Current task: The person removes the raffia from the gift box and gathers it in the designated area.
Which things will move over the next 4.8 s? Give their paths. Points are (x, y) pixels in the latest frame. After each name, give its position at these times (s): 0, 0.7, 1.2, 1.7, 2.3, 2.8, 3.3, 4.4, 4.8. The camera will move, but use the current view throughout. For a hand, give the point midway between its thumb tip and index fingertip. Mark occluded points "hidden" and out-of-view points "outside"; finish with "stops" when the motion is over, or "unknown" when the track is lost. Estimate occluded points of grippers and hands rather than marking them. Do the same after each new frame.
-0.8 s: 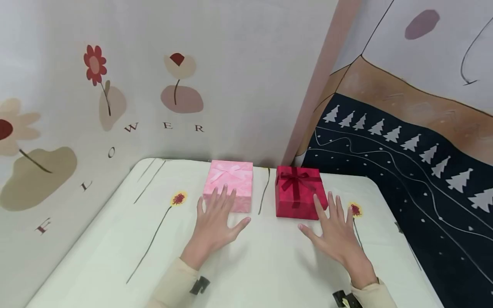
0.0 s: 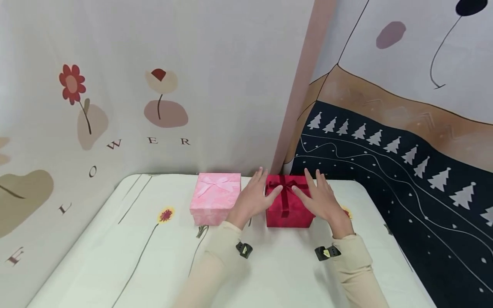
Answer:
red gift box lid with bow: (288, 192) (289, 193) (289, 193) (290, 190) (295, 181) (303, 196) (304, 251) (299, 258) (298, 259)
left hand: (266, 180) (262, 194) (263, 193) (264, 190) (263, 176) (270, 190) (266, 256) (266, 264) (266, 266)
right hand: (294, 180) (303, 189) (302, 189) (303, 186) (311, 175) (325, 193) (320, 256) (317, 270) (316, 270)

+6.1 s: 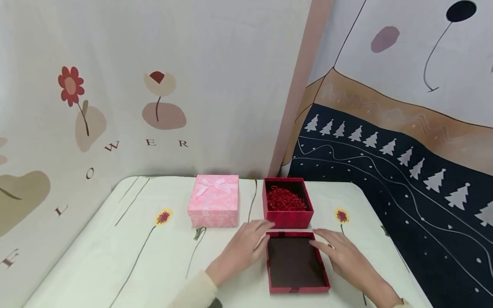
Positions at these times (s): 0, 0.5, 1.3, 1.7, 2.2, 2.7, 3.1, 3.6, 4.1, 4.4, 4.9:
red raffia bunch: (286, 199) (286, 199) (279, 201) (276, 201) (278, 202) (277, 199) stops
left hand: (266, 232) (264, 195) stops
right hand: (311, 250) (285, 196) unknown

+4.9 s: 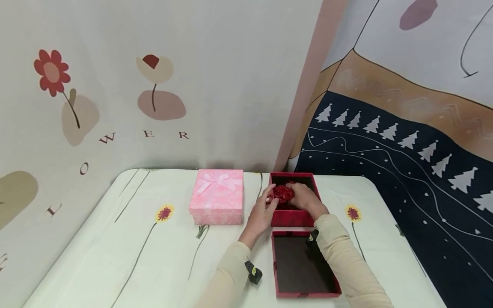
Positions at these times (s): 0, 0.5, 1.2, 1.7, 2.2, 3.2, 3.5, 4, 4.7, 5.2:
red raffia bunch: (283, 193) (287, 187) (328, 174) (340, 197) (337, 206) (339, 210) (342, 214) stops
left hand: (270, 191) (270, 191) (270, 192) (270, 192) (270, 192) (270, 192) (270, 192) (273, 192) (210, 176) (182, 192)
right hand: (280, 195) (283, 184) (322, 162) (336, 186) (331, 196) (328, 186) (327, 182) (318, 180) (268, 173) (234, 186)

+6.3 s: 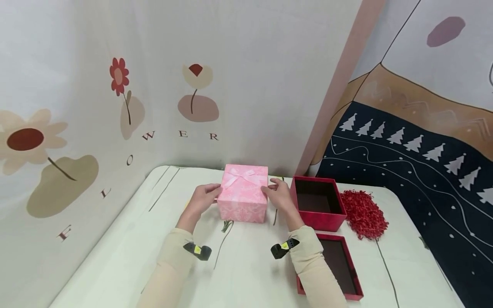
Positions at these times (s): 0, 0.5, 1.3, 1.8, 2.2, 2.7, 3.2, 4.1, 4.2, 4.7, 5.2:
pink gift box lid with bow: (243, 184) (244, 179) (237, 252) stops
light blue raffia bunch: hidden hidden (247, 192) (247, 192) (247, 192) (247, 192) (247, 192) (247, 192) (253, 194) (255, 191) (257, 194)
left hand: (214, 186) (212, 182) (202, 249) (205, 250) (206, 248) (209, 249) (209, 248) (235, 188) (238, 186) (250, 192) (246, 197)
right hand: (260, 183) (262, 179) (255, 260) (253, 263) (254, 262) (255, 263) (254, 265) (256, 191) stops

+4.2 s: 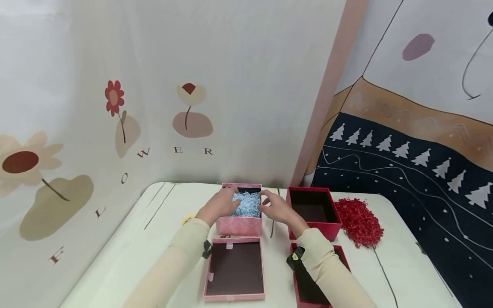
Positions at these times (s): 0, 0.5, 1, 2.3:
light blue raffia bunch: (247, 204) (250, 201) (252, 205) (198, 183)
left hand: (233, 197) (246, 203) (242, 209) (191, 175)

